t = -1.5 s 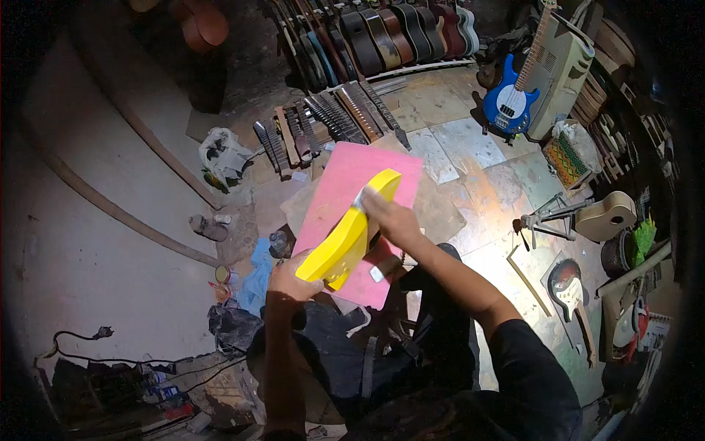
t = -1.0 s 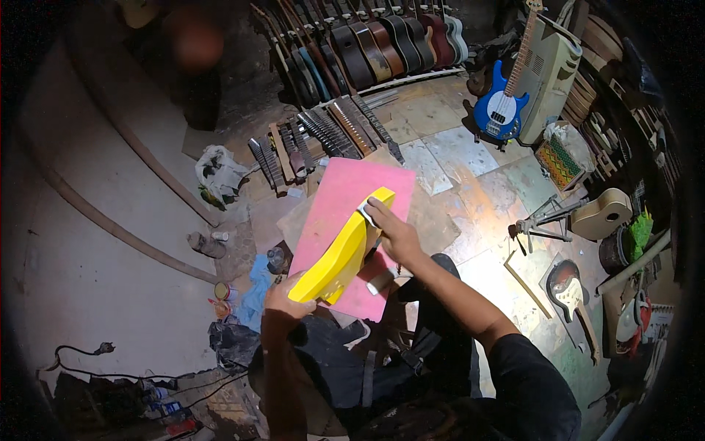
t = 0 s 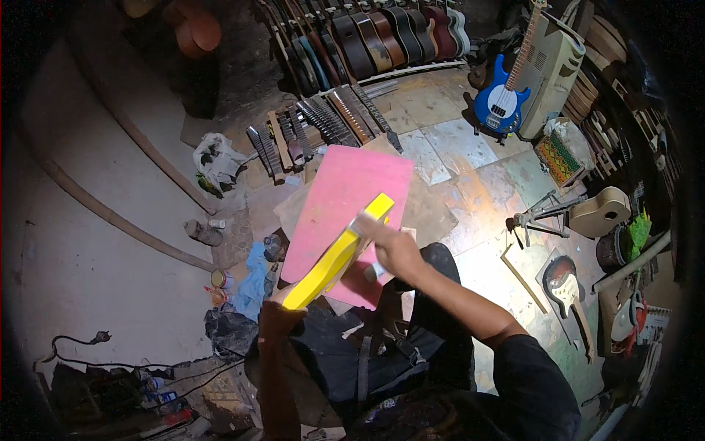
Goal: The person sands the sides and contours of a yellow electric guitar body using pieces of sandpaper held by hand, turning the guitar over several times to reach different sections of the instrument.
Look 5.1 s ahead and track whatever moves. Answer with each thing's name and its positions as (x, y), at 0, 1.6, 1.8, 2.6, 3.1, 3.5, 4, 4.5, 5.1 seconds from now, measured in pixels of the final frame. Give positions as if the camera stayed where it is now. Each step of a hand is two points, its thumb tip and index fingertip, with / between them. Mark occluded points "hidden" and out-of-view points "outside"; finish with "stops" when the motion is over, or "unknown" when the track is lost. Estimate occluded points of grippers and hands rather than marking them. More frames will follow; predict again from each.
yellow electric guitar body: (337, 254) (358, 242) (352, 246) (375, 211) (376, 213) (383, 223) (382, 229) (382, 217) (370, 226)
folded gray-white sandpaper: (358, 225) (399, 186) (403, 202) (371, 174) (369, 192) (377, 207) (382, 212) (423, 203) (356, 235)
left hand: (305, 308)/(301, 285) (339, 293)/(328, 274) (331, 303)/(320, 280) (354, 268)/(341, 264) (376, 230)/(361, 202) (379, 238)/(372, 203) (393, 231)/(378, 210) (378, 227)/(358, 203) (363, 231)/(351, 215)
right hand: (377, 239)/(360, 228) (406, 201)/(393, 187) (406, 204)/(397, 201) (379, 184)/(370, 180) (380, 202)/(367, 189) (397, 237)/(383, 207) (408, 234)/(384, 204) (435, 228)/(420, 192) (384, 263)/(359, 232)

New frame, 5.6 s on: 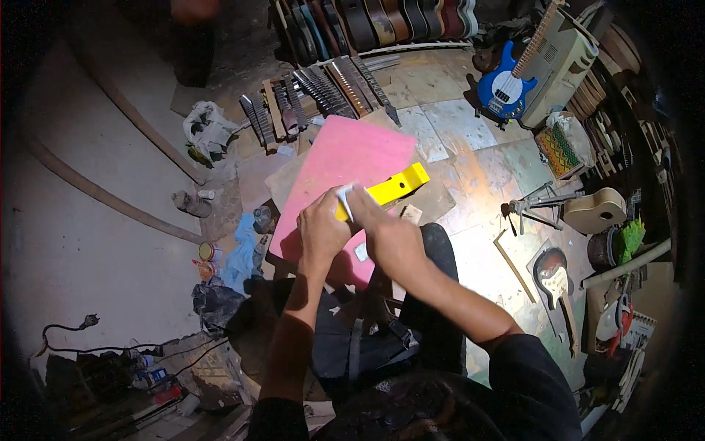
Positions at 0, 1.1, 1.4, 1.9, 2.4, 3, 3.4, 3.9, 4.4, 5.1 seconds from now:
yellow electric guitar body: (372, 197) (372, 195) (372, 197) (374, 198) (373, 201) (375, 200) (369, 203) (361, 197) (355, 192) (360, 197)
folded gray-white sandpaper: (346, 200) (387, 180) (388, 180) (390, 178) (359, 190) (360, 194) (362, 210) (365, 185) (374, 175) (373, 177)
left hand: (356, 208)/(346, 193) (362, 210)/(341, 188) (368, 211)/(343, 189) (369, 211)/(347, 189) (368, 219)/(347, 198) (368, 221)/(344, 198) (361, 219)/(336, 199) (356, 187)/(342, 173) (331, 164)/(330, 159) (335, 180)/(338, 173)
right hand: (373, 227)/(354, 190) (402, 211)/(392, 178) (391, 209)/(383, 181) (398, 202)/(391, 174) (379, 217)/(356, 186) (374, 218)/(357, 193) (378, 241)/(361, 207) (374, 219)/(365, 185) (361, 205)/(369, 169) (389, 199)/(374, 168)

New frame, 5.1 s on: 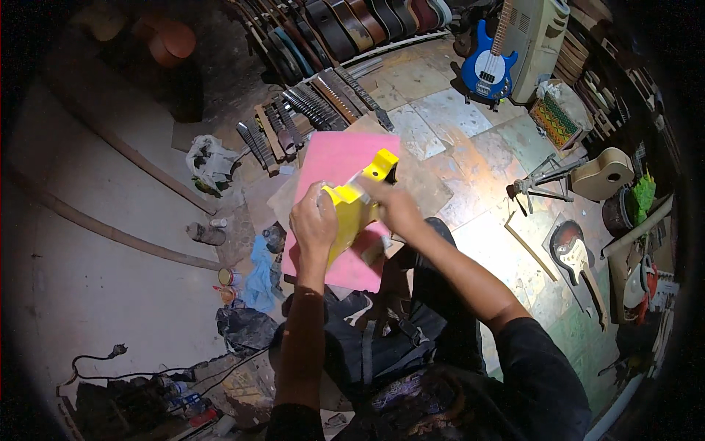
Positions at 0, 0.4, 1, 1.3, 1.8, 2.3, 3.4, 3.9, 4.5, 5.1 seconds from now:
yellow electric guitar body: (349, 205) (355, 200) (357, 202) (357, 203) (361, 206) (351, 199) (343, 209) (352, 208) (352, 216) (351, 219)
folded gray-white sandpaper: (360, 184) (359, 189) (355, 206) (359, 209) (361, 211) (410, 198) (411, 235) (405, 218) (389, 201) (378, 207)
left hand: (322, 193)/(326, 186) (336, 195)/(334, 189) (335, 200)/(333, 194) (331, 204)/(334, 198) (334, 207)/(335, 200) (343, 188)/(323, 182) (347, 193)/(323, 181) (359, 204)/(334, 190) (372, 215)/(343, 201) (366, 220)/(345, 203)
right hand: (379, 202)/(360, 175) (380, 216)/(357, 192) (381, 234)/(350, 209) (383, 225)/(360, 203) (375, 236)/(350, 212) (422, 212)/(420, 210) (421, 239)/(430, 250) (416, 215)/(418, 208) (379, 211)/(381, 201) (373, 211)/(374, 207)

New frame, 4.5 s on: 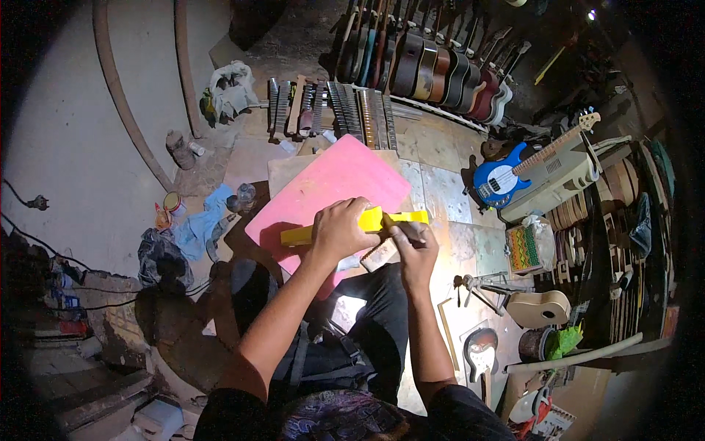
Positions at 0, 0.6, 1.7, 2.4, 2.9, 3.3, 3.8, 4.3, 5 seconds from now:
folded gray-white sandpaper: (405, 230) (397, 229) (379, 236) (384, 217) (386, 226) (381, 226) (384, 216) (383, 224) (373, 230)
left hand: (383, 233)/(366, 207) (374, 234)/(367, 210) (370, 226)/(361, 214) (369, 229)/(360, 215) (368, 231)/(358, 216) (364, 228)/(355, 212) (363, 224)/(357, 211) (372, 228)/(360, 215) (360, 222)/(355, 213)
right hand: (392, 233)/(398, 226) (392, 230)/(392, 227) (371, 228)/(374, 231) (371, 214)/(377, 221) (374, 216)/(379, 222) (369, 219)/(376, 225) (373, 212)/(376, 219) (371, 213)/(378, 217) (363, 226)/(375, 226)

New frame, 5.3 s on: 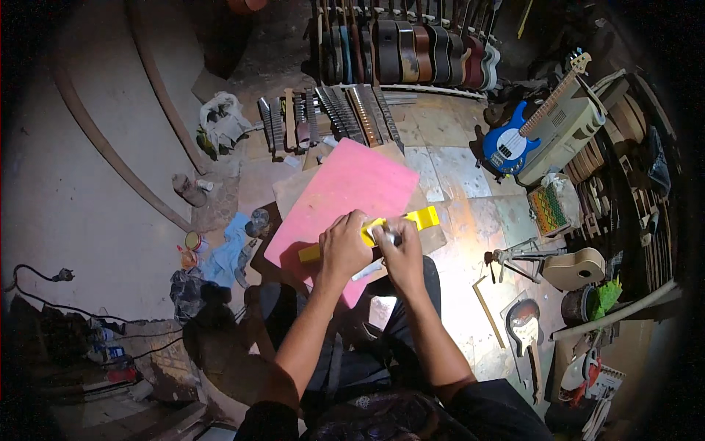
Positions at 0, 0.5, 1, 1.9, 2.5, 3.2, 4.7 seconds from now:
yellow electric guitar body: (369, 233) (370, 231) (369, 234) (373, 226) (367, 225) (361, 226) (384, 226)
folded gray-white sandpaper: (384, 235) (388, 225) (389, 229) (396, 218) (403, 213) (405, 204) (411, 209)
left hand: (377, 233)/(364, 221) (376, 232)/(362, 220) (373, 234)/(363, 224) (376, 227)/(358, 218) (325, 227)/(332, 219) (361, 242)/(340, 218) (386, 214)/(385, 202)
right hand: (375, 232)/(382, 230) (374, 220)/(386, 221) (374, 224)/(386, 226) (387, 215)/(400, 220) (395, 207)/(406, 213) (395, 199)/(405, 208) (398, 208)/(406, 204)

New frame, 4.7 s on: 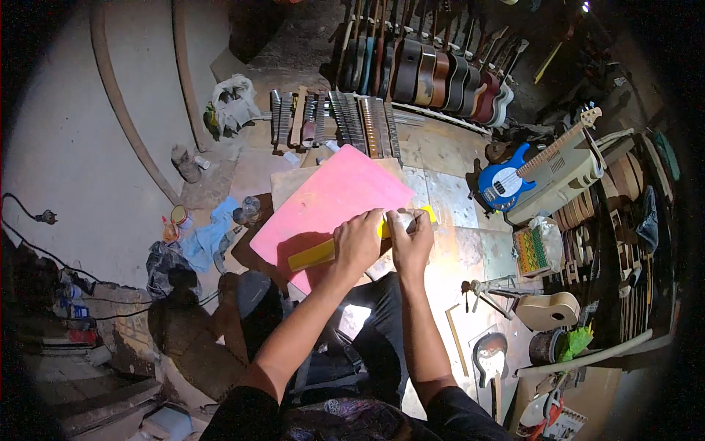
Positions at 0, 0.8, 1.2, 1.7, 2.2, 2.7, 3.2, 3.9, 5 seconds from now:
folded gray-white sandpaper: (404, 222) (409, 229) (409, 240) (407, 248) (380, 243) (402, 217) (404, 252) (404, 238) (395, 237)
left hand: (379, 223)/(380, 211) (384, 230)/(385, 218) (383, 231)/(385, 218) (381, 244)/(379, 225) (364, 242)/(363, 224) (370, 243)/(362, 218) (370, 239)/(365, 209) (375, 249)/(371, 224) (373, 251)/(368, 225)
right hand: (392, 218)/(400, 216) (403, 223)/(412, 225) (399, 229)/(410, 232) (399, 233)/(401, 234) (376, 232)/(377, 238) (400, 214)/(404, 224) (396, 260)/(402, 244) (401, 259)/(407, 234) (390, 260)/(394, 239)

